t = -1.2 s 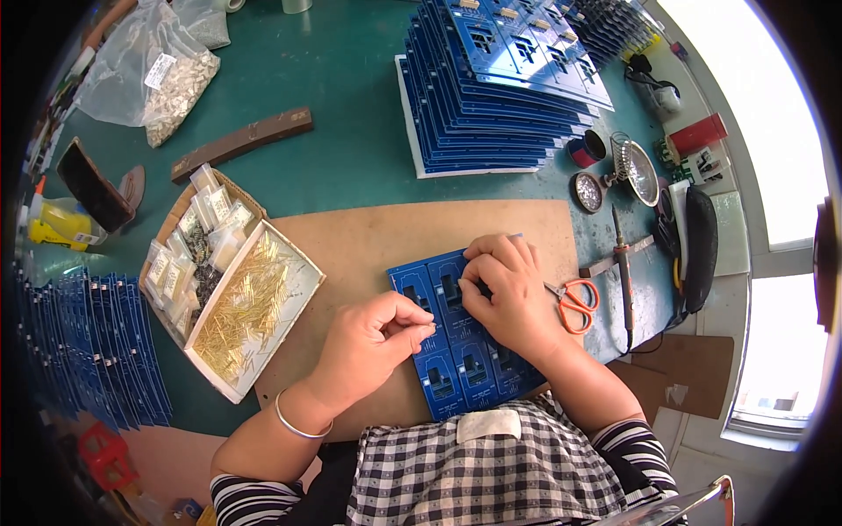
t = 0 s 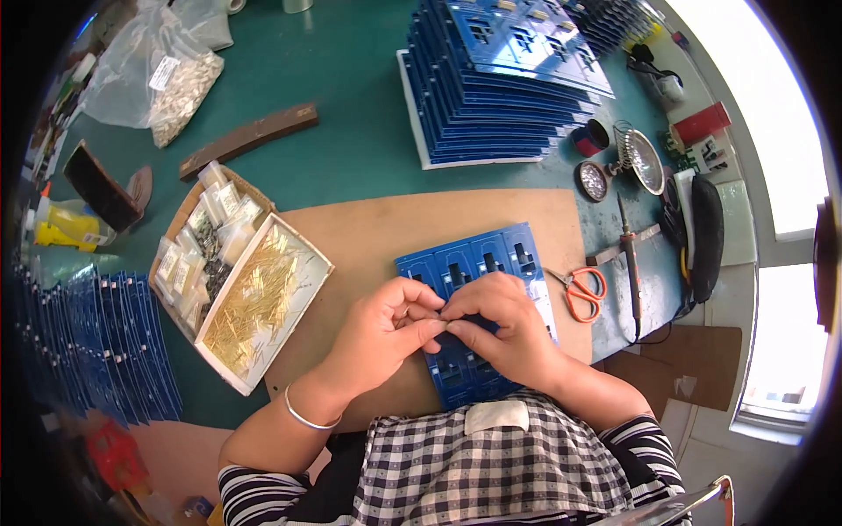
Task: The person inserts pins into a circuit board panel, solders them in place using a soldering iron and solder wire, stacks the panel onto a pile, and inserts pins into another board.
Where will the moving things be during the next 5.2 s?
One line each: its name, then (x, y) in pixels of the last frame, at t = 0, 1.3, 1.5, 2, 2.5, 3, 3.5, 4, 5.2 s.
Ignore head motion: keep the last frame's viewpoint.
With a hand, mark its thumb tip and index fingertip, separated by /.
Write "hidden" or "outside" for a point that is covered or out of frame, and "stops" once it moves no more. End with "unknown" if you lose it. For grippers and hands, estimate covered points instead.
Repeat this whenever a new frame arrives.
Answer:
small bunch of gold pins: (441, 317) (447, 317) (445, 318) (451, 340) (437, 319) (440, 310) (445, 314) (448, 326) (437, 322)
left hand: (438, 323)/(440, 305) (442, 325)/(440, 312) (441, 326)/(439, 313) (441, 349)/(438, 335) (423, 318)/(428, 305) (431, 317)/(435, 304) (439, 322)/(435, 310) (443, 335)/(440, 316) (431, 327)/(429, 320)
right hand: (451, 331)/(447, 318) (503, 274)/(500, 259) (505, 275)/(503, 253) (478, 345)/(484, 337) (503, 262)/(492, 239) (502, 275)/(484, 245) (503, 291)/(494, 265) (452, 330)/(451, 323) (528, 252)/(517, 235)

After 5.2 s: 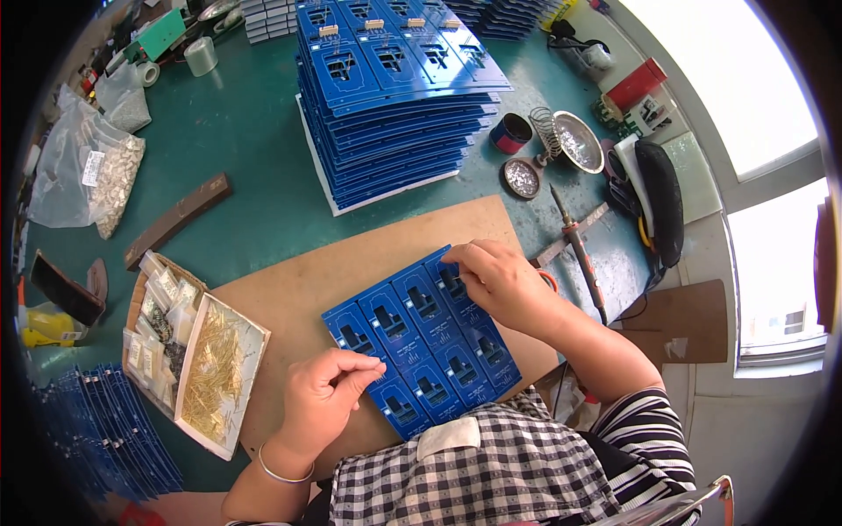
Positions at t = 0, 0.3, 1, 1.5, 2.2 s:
small bunch of gold pins: (382, 364) (384, 365) (391, 364) (394, 397) (364, 356)
left hand: (377, 370)/(373, 363) (379, 372)/(375, 366) (388, 369)/(379, 359) (392, 399)/(379, 388) (352, 363)/(353, 347)
right hand: (463, 272)/(447, 258) (468, 277)/(448, 259) (473, 282)/(464, 268) (401, 410)/(398, 401) (463, 275)/(456, 258)

